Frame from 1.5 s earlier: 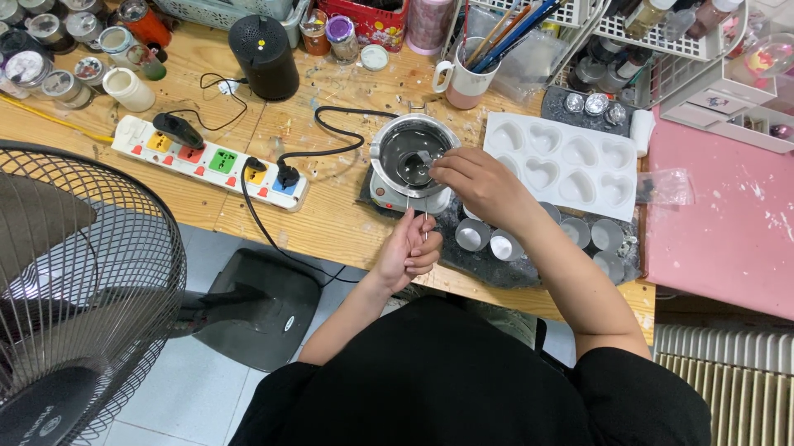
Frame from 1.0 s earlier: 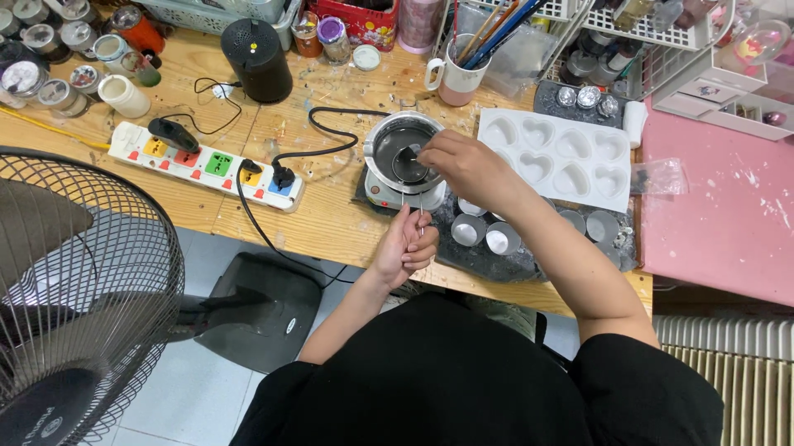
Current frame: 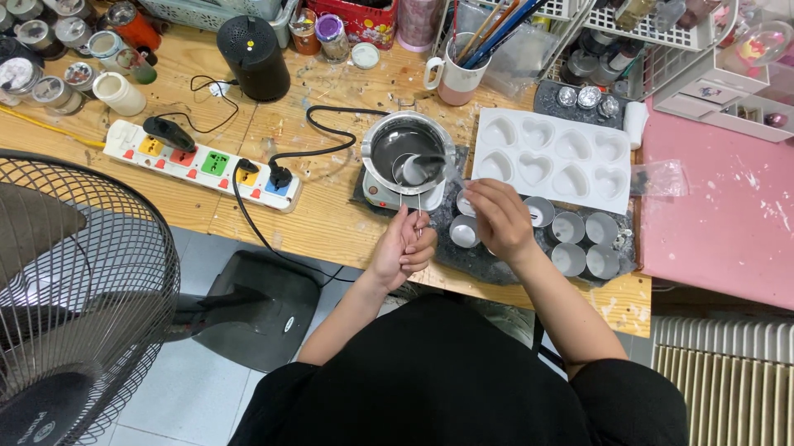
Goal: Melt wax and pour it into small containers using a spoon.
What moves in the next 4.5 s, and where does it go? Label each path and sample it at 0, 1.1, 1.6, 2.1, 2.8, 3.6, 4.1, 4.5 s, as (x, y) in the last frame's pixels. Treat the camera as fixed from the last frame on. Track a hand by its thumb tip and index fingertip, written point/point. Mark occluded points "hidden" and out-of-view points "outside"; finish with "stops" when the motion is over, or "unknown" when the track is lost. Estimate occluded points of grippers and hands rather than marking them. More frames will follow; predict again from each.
metal spoon: (442, 171) (443, 172) (430, 148) (453, 143) stops
metal tweezers: (532, 217) (532, 217) (532, 217) (532, 217) (513, 187) (444, 151) (427, 156) (452, 168)
small aluminium cup: (412, 171) (397, 165) (393, 158) (398, 165) (398, 165) (398, 165) (416, 171) (423, 165)
right hand: (471, 197)/(466, 189) (494, 193)/(478, 186) (446, 163)/(442, 154) (467, 145)/(470, 127) (513, 201)/(521, 194) (436, 158)/(448, 150) (431, 166)/(444, 165) (459, 181)/(465, 173)

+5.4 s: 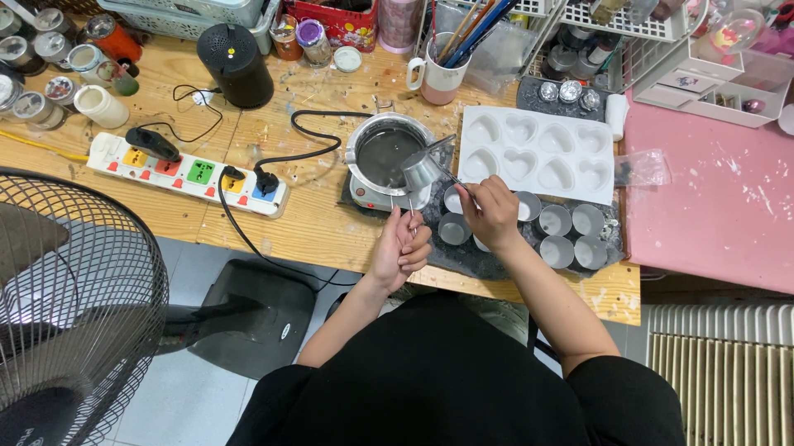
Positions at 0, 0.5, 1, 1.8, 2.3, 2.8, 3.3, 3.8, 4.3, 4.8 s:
metal tweezers: (452, 178) (455, 153) (513, 121) (573, 231) (601, 216) (610, 188) (455, 152) (469, 149) (536, 171) (522, 162)
small aluminium cup: (419, 170) (417, 147) (473, 115) (559, 251) stops
small aluminium cup: (555, 219) (555, 219) (555, 219) (555, 219) (592, 218) (551, 188) (409, 162) stops
right hand: (457, 185)/(467, 188) (459, 155)/(474, 167) (510, 124)/(525, 132) (556, 231)/(573, 230) (588, 218)/(602, 220) (594, 192)/(602, 194) (441, 158)/(455, 162) (455, 160)/(472, 159) (533, 185)/(535, 175) (514, 166)/(520, 151)

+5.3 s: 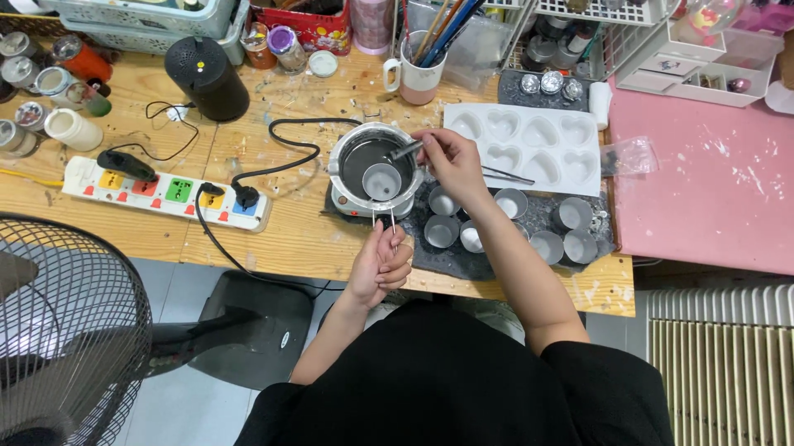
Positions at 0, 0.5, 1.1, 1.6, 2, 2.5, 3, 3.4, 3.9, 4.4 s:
metal spoon: (406, 150) (409, 142) (402, 153) (401, 143) (402, 150) (394, 150) (404, 149) (398, 168) (382, 182) (391, 164)
small aluminium cup: (381, 182) (381, 182) (381, 182) (381, 182) (381, 182) (381, 182) (381, 182) (382, 173) (367, 185) (374, 167)
right hand: (426, 138)/(414, 139) (465, 127)/(451, 128) (425, 145)/(417, 143) (456, 130)/(444, 129) (435, 155)/(426, 149) (439, 127)/(429, 128) (456, 146)/(447, 147) (428, 189)/(418, 179) (420, 200)/(412, 194) (423, 193)/(410, 181)

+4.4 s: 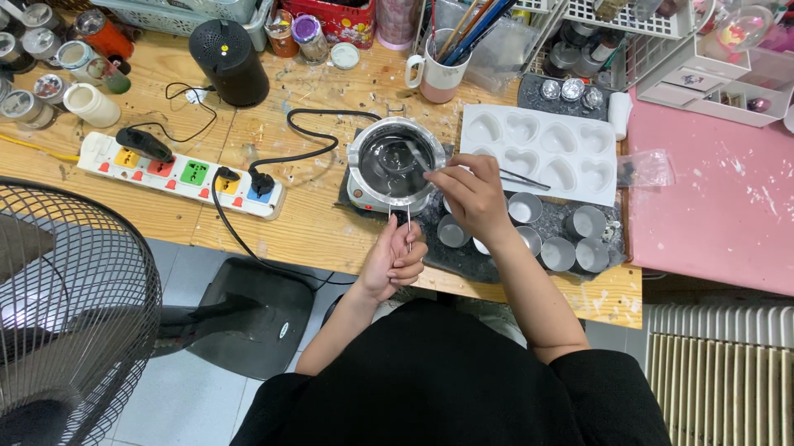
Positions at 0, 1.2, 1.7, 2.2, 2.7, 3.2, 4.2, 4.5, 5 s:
metal spoon: (416, 155) (431, 168) (400, 148) (404, 149) (424, 160) (422, 159) (385, 148) (377, 154) (398, 133)
small aluminium cup: (396, 157) (411, 173) (390, 157) (396, 167) (393, 175) (391, 160) (398, 175) (404, 178) (412, 164)
left hand: (391, 214)/(408, 241) (392, 214)/(408, 241) (391, 212)/(408, 239) (388, 211)/(406, 238) (388, 211)/(403, 236) (389, 213)/(409, 236) (371, 206)/(380, 230) (364, 204)/(368, 228) (350, 207)/(362, 211)
right hand: (440, 188)/(429, 175) (450, 182)/(447, 177) (416, 159)/(415, 151) (432, 162)/(414, 152) (443, 181)/(437, 171) (433, 149)/(438, 146) (378, 134)/(383, 128) (388, 164)/(383, 157) (416, 131)/(418, 124)

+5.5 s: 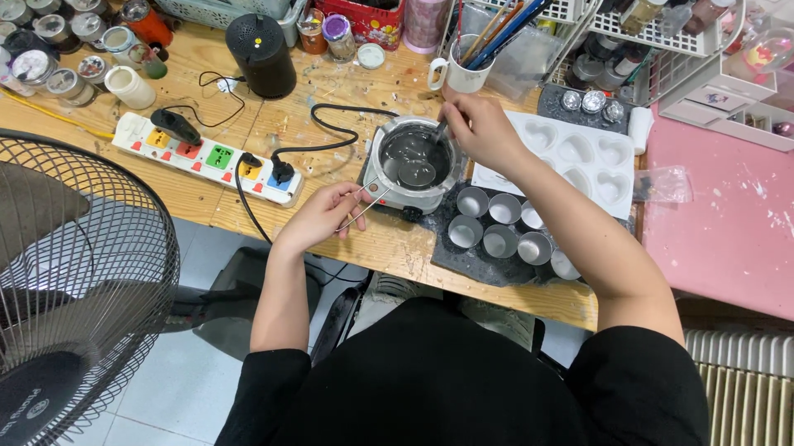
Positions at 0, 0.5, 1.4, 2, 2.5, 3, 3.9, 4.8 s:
metal spoon: (438, 134) (430, 145) (433, 160) (443, 134) (423, 152) (426, 156) (433, 166) (415, 144)
small aluminium cup: (417, 173) (412, 174) (406, 156) (421, 160) (420, 162) (424, 163) (417, 177) (415, 167)
left hand: (358, 201)/(370, 201) (375, 201)/(389, 226) (412, 215)/(436, 234) (365, 193)/(374, 196) (345, 138)/(363, 136) (370, 123)/(380, 122) (336, 113)/(335, 95) (340, 90)/(349, 98)
right hand: (445, 110)/(445, 122) (460, 148)/(440, 144) (430, 180)/(441, 177) (454, 137)/(463, 136) (429, 141)/(439, 140) (426, 152)/(441, 151) (448, 158)/(456, 158) (417, 121)/(425, 122)

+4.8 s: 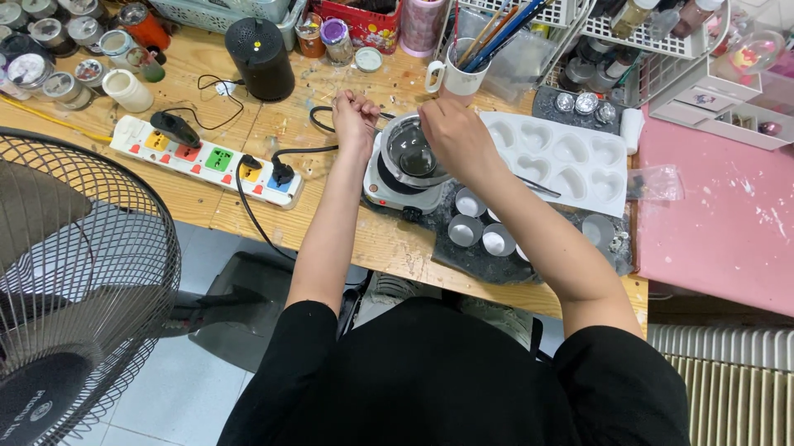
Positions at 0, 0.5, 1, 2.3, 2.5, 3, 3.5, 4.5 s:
metal spoon: (418, 140) (410, 157) (404, 169) (403, 144) (397, 155) (423, 186) (456, 159) (452, 156)
left hand: (341, 90)/(350, 97) (340, 88)/(351, 95) (338, 88)/(350, 95) (319, 166)/(342, 164) (319, 167)/(341, 167) (325, 185)/(345, 176) (389, 241)/(406, 226) (435, 224)/(439, 230)
right hand: (420, 117)/(429, 118) (407, 143)/(403, 134) (426, 173)/(419, 166) (409, 151)/(412, 145) (418, 169)/(406, 166) (456, 203)/(439, 199) (471, 141)/(467, 150) (471, 138)/(464, 146)

